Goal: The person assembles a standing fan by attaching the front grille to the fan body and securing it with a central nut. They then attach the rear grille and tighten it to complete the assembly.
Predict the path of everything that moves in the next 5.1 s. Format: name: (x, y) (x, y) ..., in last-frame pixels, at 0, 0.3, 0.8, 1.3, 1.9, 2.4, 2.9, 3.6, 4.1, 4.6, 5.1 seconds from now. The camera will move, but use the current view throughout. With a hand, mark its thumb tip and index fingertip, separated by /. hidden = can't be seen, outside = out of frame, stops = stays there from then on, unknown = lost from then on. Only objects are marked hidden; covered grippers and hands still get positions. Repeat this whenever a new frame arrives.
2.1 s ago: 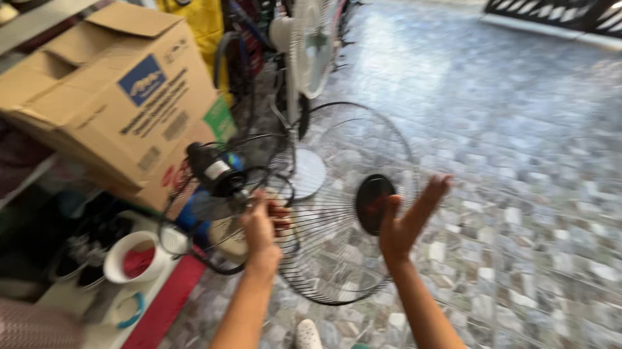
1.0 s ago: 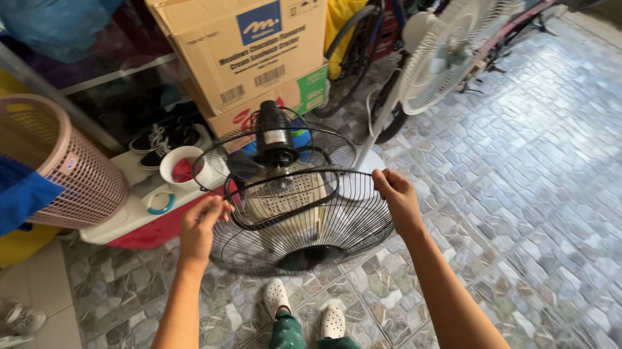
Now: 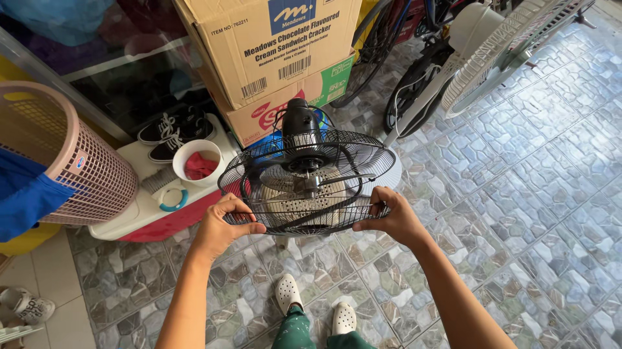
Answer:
black wire front fan grille with KTS badge: (307, 217) (306, 214) (306, 208) (301, 198) (308, 184) (309, 180) (314, 180) (314, 175) stops
left hand: (264, 229)/(251, 220) (263, 226)/(252, 217) (263, 223)/(251, 214) (262, 210)/(249, 199) (265, 194)/(247, 180) (269, 183)/(236, 167) (275, 180)/(250, 161) (283, 195)/(236, 160) (289, 188)/(243, 155) stops
right hand: (355, 228)/(380, 211) (353, 224)/(376, 208) (353, 217)/(375, 202) (349, 205)/(362, 186) (360, 167)/(373, 141) (362, 154)/(365, 137) (363, 149)/(368, 138) (363, 174)/(394, 137) (374, 163)/(384, 140) (374, 164)/(386, 140) (363, 177)/(387, 138)

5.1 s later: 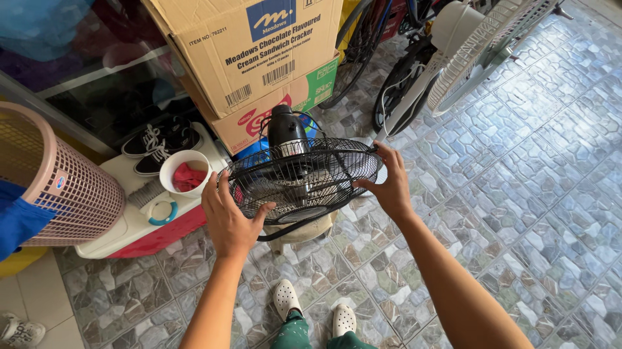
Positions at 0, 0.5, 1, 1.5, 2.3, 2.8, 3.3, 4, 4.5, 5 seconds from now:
black wire front fan grille with KTS badge: (303, 182) (302, 186) (301, 188) (295, 191) (296, 174) (292, 164) (294, 165) (289, 160) (290, 161) (294, 166)
left hand: (276, 202)/(224, 170) (274, 204)/(221, 172) (272, 204)/(220, 174) (259, 205)/(201, 180) (251, 205)/(199, 189) (246, 194)/(201, 184) (248, 194)/(204, 182) (246, 192)/(204, 181) (247, 194)/(203, 181) (247, 195)/(198, 182)
right hand: (353, 184)/(375, 144) (357, 188)/(374, 167) (358, 191)/(371, 160) (351, 186)/(380, 154) (352, 170)/(369, 153) (364, 157)/(363, 150) (365, 156)/(365, 152) (368, 149)/(359, 151) (369, 151)/(360, 154) (368, 162)/(363, 159)

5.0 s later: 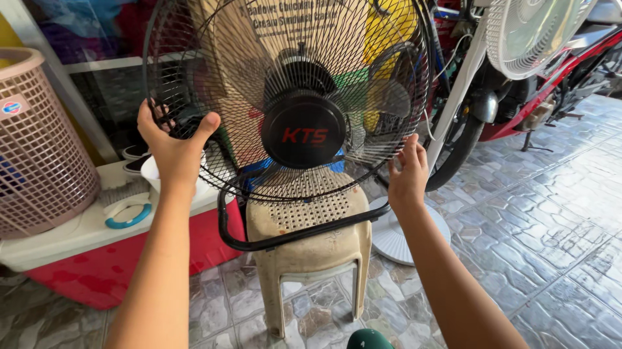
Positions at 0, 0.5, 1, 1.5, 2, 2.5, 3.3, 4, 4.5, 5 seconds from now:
black wire front fan grille with KTS badge: (298, 111) (305, 117) (302, 117) (301, 111) (301, 109) (303, 109) (304, 99) (302, 104) (302, 99) (303, 98)
left hand: (214, 117)/(153, 96) (191, 105)/(152, 99) (190, 111)/(157, 100) (189, 105)/(157, 93) (231, 119)/(155, 92) (226, 118)/(154, 93) (272, 29)/outside (260, 37)/outside (261, 35)/outside (268, 34)/outside
right hand: (414, 142)/(406, 146) (409, 141)/(412, 140) (406, 144)/(413, 144) (404, 146)/(395, 144) (402, 149)/(404, 143) (392, 90)/(445, 40) (382, 71)/(437, 27) (380, 77)/(437, 5) (371, 78)/outside (376, 66)/outside

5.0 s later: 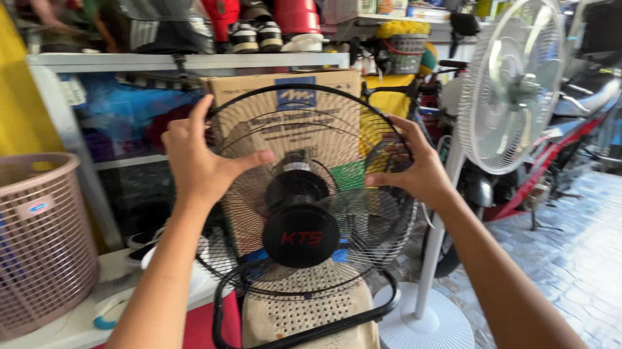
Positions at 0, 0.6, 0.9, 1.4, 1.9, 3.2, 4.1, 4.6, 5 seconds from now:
left hand: (270, 159)/(210, 100) (276, 163)/(214, 98) (277, 168)/(202, 101) (274, 170)/(207, 98) (275, 166)/(218, 103) (229, 248)/(183, 249) (225, 248)/(188, 237) (265, 283)/(214, 275) (276, 289)/(248, 288)
right hand: (367, 181)/(388, 118) (368, 189)/(400, 119) (370, 190)/(402, 116) (368, 188)/(402, 118) (369, 187)/(403, 119) (383, 220)/(419, 180) (385, 219)/(423, 183) (384, 237)/(423, 197) (376, 258)/(394, 240)

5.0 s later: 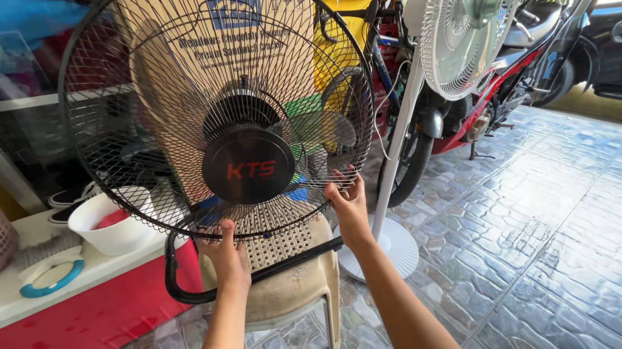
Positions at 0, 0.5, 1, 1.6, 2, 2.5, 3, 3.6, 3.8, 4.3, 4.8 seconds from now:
black wire front fan grille with KTS badge: (239, 138) (238, 136) (237, 138) (239, 139) (252, 137) (249, 135) (246, 129) (247, 130) (247, 129) (247, 129) (244, 125)
left hand: (228, 225)/(199, 228) (229, 220)/(201, 228) (230, 222)/(203, 229) (223, 227)/(199, 223) (204, 218)/(188, 219) (133, 163)/(92, 155) (193, 65)/outside (198, 66)/outside (198, 66)/outside (192, 66)/outside (191, 61)/outside
right hand: (330, 184)/(348, 166) (329, 181)/(344, 165) (331, 183)/(353, 165) (332, 183)/(348, 170) (324, 193)/(340, 175) (343, 139)/(375, 103) (299, 82)/outside (299, 79)/(338, 4) (302, 80)/(341, 5) (310, 70)/(343, 11) (220, 84)/outside

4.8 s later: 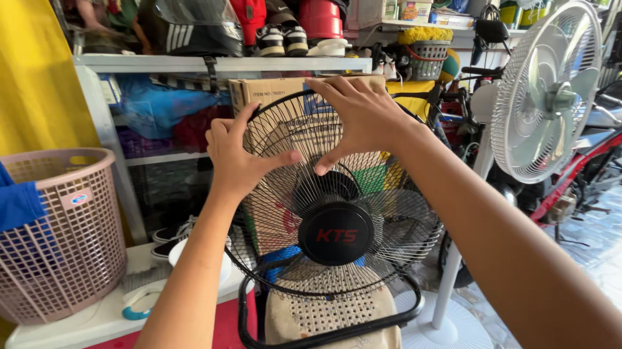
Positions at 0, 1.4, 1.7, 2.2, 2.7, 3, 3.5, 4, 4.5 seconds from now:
black wire front fan grille with KTS badge: (334, 211) (329, 218) (325, 219) (327, 219) (325, 221) (331, 222) (332, 222) (325, 215) (334, 214)
left hand: (301, 163)/(257, 108) (256, 123)/(252, 109) (251, 104)/(261, 136) (253, 105)/(264, 140) (264, 101)/(268, 127) (277, 116)/(273, 124) (277, 109)/(275, 121) (229, 108)/(250, 139) (203, 227)/(238, 221)
right hand: (320, 179)/(311, 77) (308, 143)/(317, 92) (306, 143)/(314, 93) (305, 145)/(315, 93) (305, 146)/(315, 93) (306, 144)/(315, 93) (308, 145)/(316, 94) (311, 138)/(331, 76) (412, 249)/(438, 215)

